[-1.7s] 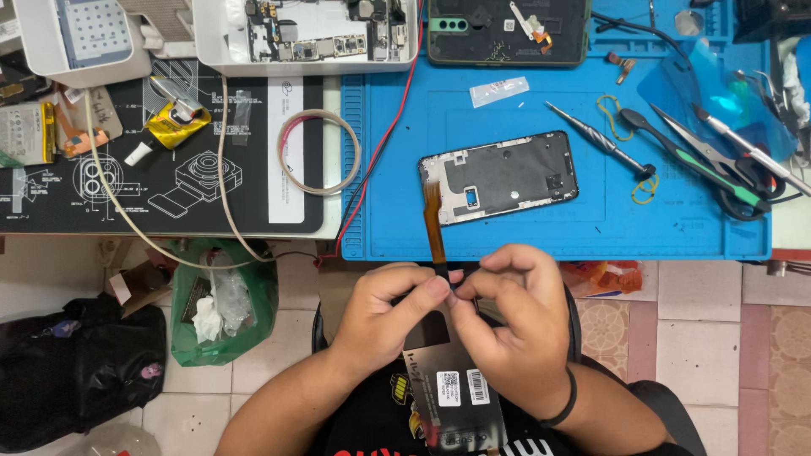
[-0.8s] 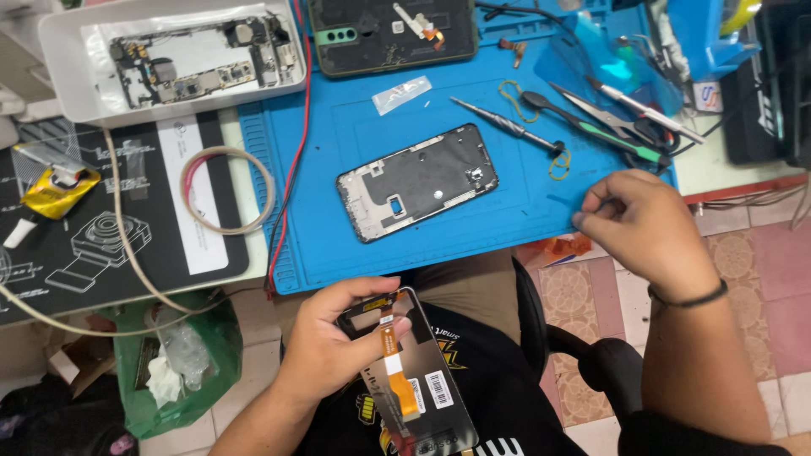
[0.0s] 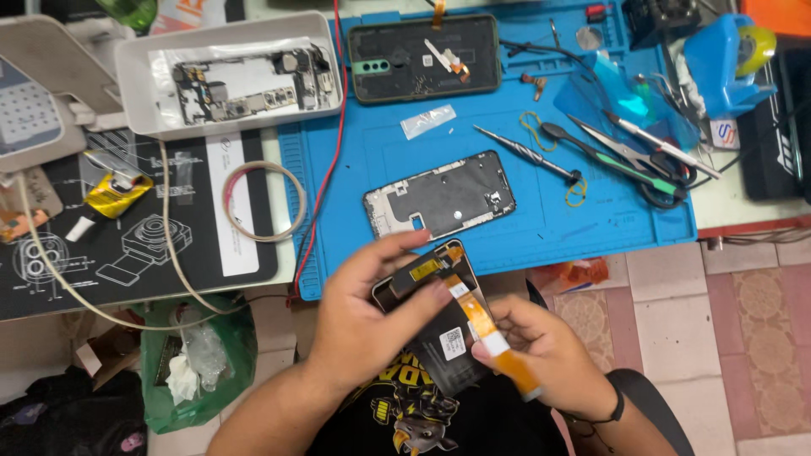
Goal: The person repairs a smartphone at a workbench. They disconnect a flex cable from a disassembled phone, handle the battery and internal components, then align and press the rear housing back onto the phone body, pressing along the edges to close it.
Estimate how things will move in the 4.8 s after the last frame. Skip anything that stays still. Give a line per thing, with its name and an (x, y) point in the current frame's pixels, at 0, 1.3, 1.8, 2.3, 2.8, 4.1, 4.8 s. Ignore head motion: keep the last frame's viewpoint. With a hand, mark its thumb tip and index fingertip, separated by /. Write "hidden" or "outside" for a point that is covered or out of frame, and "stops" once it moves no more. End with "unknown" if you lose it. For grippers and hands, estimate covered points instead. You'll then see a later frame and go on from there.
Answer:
replacement phone screen with orange flex cable: (444, 323) (393, 332) (392, 327) (390, 317) (400, 325) (416, 348) (425, 350)
left hand: (438, 294)/(426, 241) (326, 349)/(399, 275) (330, 351)/(400, 274) (345, 338)/(397, 267) (367, 298)/(397, 255) (396, 290)/(422, 281) (400, 291)/(428, 287)
right hand: (477, 353)/(470, 324) (418, 321)/(426, 318) (415, 315)/(427, 317) (410, 303)/(424, 308) (410, 295)/(451, 298) (441, 285)/(448, 279) (451, 289)/(452, 280)

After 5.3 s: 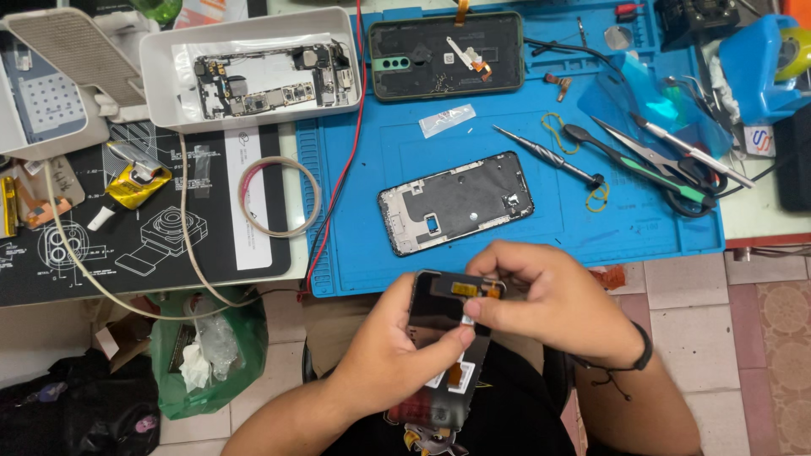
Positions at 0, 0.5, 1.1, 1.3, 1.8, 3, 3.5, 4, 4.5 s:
replacement phone screen with orange flex cable: (441, 352) (542, 382) (596, 309) (557, 286) (576, 288) (537, 262) (488, 248) (491, 214) (469, 249)
phone body midframe with circuit board: (456, 203) (456, 203) (456, 203) (456, 203) (456, 210) (385, 199) (395, 212) (420, 225) (425, 246)
left hand: (465, 336)/(457, 295) (453, 386)/(483, 368) (481, 90)/(448, 130) (479, 99)/(435, 153) (453, 149)/(441, 180) (405, 268)/(358, 125) (408, 277)/(330, 111) (431, 288)/(358, 127) (441, 323)/(391, 167)
right hand: (478, 310)/(478, 296) (666, 351)/(565, 375) (616, 373)/(530, 281) (571, 344)/(505, 248) (601, 346)/(516, 250) (572, 342)/(553, 202) (538, 333)/(533, 174) (522, 319)/(545, 166) (504, 342)/(495, 249)

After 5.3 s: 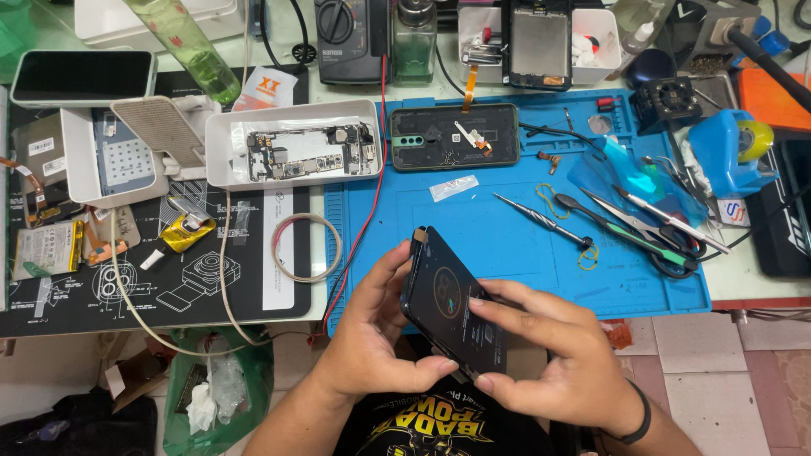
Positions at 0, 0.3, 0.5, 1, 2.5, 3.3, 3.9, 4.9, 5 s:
replacement phone screen with orange flex cable: (456, 308) (455, 314) (455, 317) (457, 323) (459, 335) (462, 331) (441, 293) (425, 266) (438, 281)
phone body midframe with circuit board: (441, 310) (442, 316) (442, 319) (445, 326) (449, 339) (454, 335) (436, 300) (420, 274) (432, 289)
left hand: (446, 370)/(410, 244) (443, 376)/(413, 254) (443, 380)/(413, 258) (448, 386)/(417, 267) (450, 403)/(423, 275) (460, 391)/(427, 265) (430, 310)/(388, 229) (419, 279)/(360, 221) (434, 293)/(371, 223)
right hand: (485, 383)/(478, 304) (483, 390)/(476, 313) (484, 392)/(475, 316) (485, 396)/(479, 317) (482, 410)/(477, 336) (488, 413)/(478, 335) (496, 368)/(490, 293) (478, 355)/(489, 299) (497, 326)/(481, 276)

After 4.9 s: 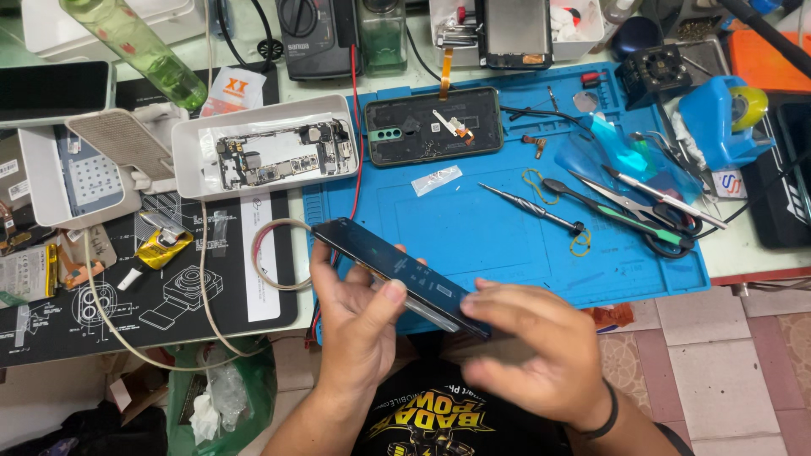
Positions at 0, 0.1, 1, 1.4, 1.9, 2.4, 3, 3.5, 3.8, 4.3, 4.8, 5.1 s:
replacement phone screen with orange flex cable: (403, 274) (419, 286) (451, 326) (464, 333) (464, 343) (426, 297) (392, 277) (386, 275) (433, 313) (438, 349) (414, 377) (423, 323)
phone body midframe with circuit board: (399, 281) (414, 295) (446, 331) (459, 338) (457, 348) (421, 306) (388, 286) (381, 284) (426, 319) (432, 353) (411, 379) (418, 327)
left hand: (398, 287)/(334, 228) (415, 301)/(347, 229) (446, 349)/(389, 250) (454, 352)/(395, 251) (458, 367)/(405, 263) (404, 308)/(334, 228) (365, 285)/(299, 232) (349, 278)/(300, 228) (407, 323)/(350, 234) (420, 375)/(374, 260) (369, 423)/(362, 293) (403, 356)/(355, 240)
right hand: (462, 367)/(471, 305) (480, 334)/(462, 281) (458, 322)/(427, 286) (467, 320)/(441, 284) (464, 327)/(433, 288) (513, 306)/(485, 271) (457, 332)/(466, 307) (463, 319)/(465, 300) (474, 325)/(436, 271) (443, 346)/(418, 289) (431, 401)/(431, 357) (435, 453)/(435, 340)

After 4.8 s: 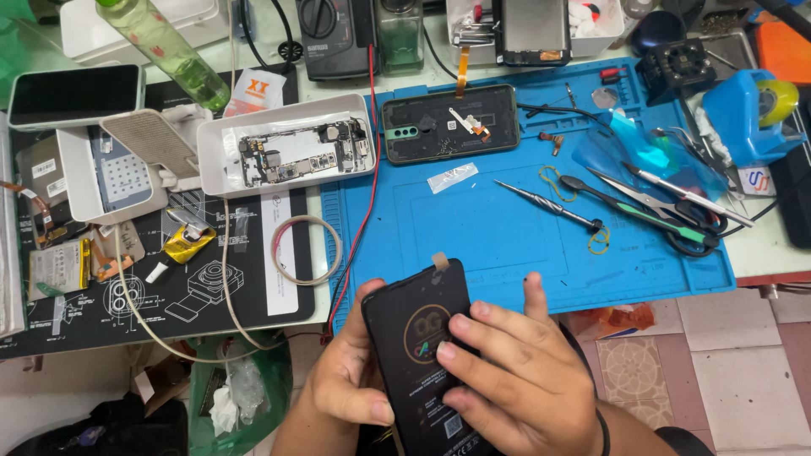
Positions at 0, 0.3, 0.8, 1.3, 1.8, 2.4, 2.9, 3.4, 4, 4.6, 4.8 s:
replacement phone screen with orange flex cable: (431, 367) (440, 314) (465, 244) (456, 254) (461, 267) (470, 272) (466, 264) (458, 261) (462, 266) stops
phone body midframe with circuit board: (428, 370) (435, 318) (465, 244) (456, 254) (462, 266) (472, 270) (468, 263) stops
left hand: (386, 413)/(380, 285) (420, 347)/(374, 233) (451, 279)/(397, 212) (451, 292)/(430, 238) (461, 316)/(431, 248) (473, 327)/(452, 264) (469, 320)/(449, 260) (466, 329)/(436, 264) (472, 331)/(460, 273) (473, 337)/(449, 274) (469, 334)/(448, 274)
right hand: (448, 391)/(448, 347) (452, 441)/(453, 329) (521, 290)/(521, 258) (511, 287)/(509, 256) (469, 296)/(471, 263) (465, 310)/(481, 292) (473, 295)/(506, 272) (461, 295)/(467, 280) (464, 303)/(467, 286) (467, 317)/(465, 290) (459, 321)/(462, 290)

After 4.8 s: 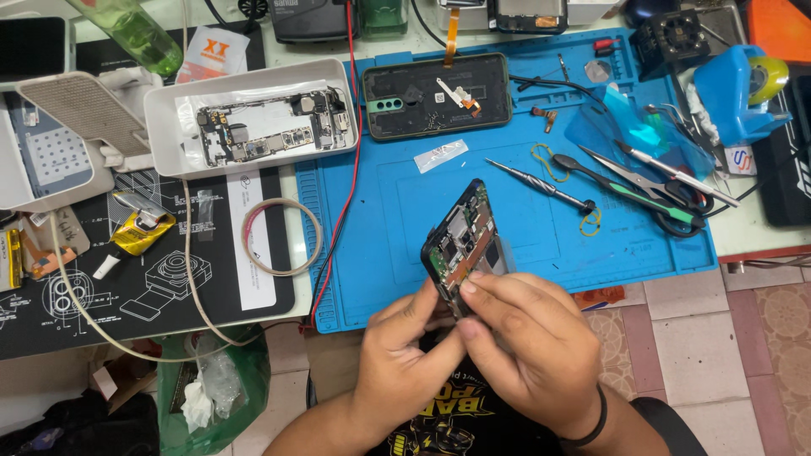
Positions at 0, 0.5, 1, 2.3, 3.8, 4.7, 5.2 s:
replacement phone screen with orange flex cable: (463, 258) (488, 295) (501, 306) (472, 298) (471, 294) (484, 293) (495, 299)
phone body midframe with circuit board: (466, 256) (488, 295) (502, 306) (472, 298) (471, 294) (484, 293) (495, 299)
left hand: (471, 329)/(450, 265) (471, 339)/(464, 263) (475, 356)/(475, 282) (450, 342)/(447, 266) (462, 330)/(439, 247) (465, 330)/(448, 262) (470, 328)/(459, 263)
right hand: (464, 318)/(469, 285) (509, 301)/(490, 248) (487, 319)/(473, 290) (487, 343)/(469, 271) (472, 327)/(469, 251) (470, 309)/(477, 264) (474, 306)/(472, 274)

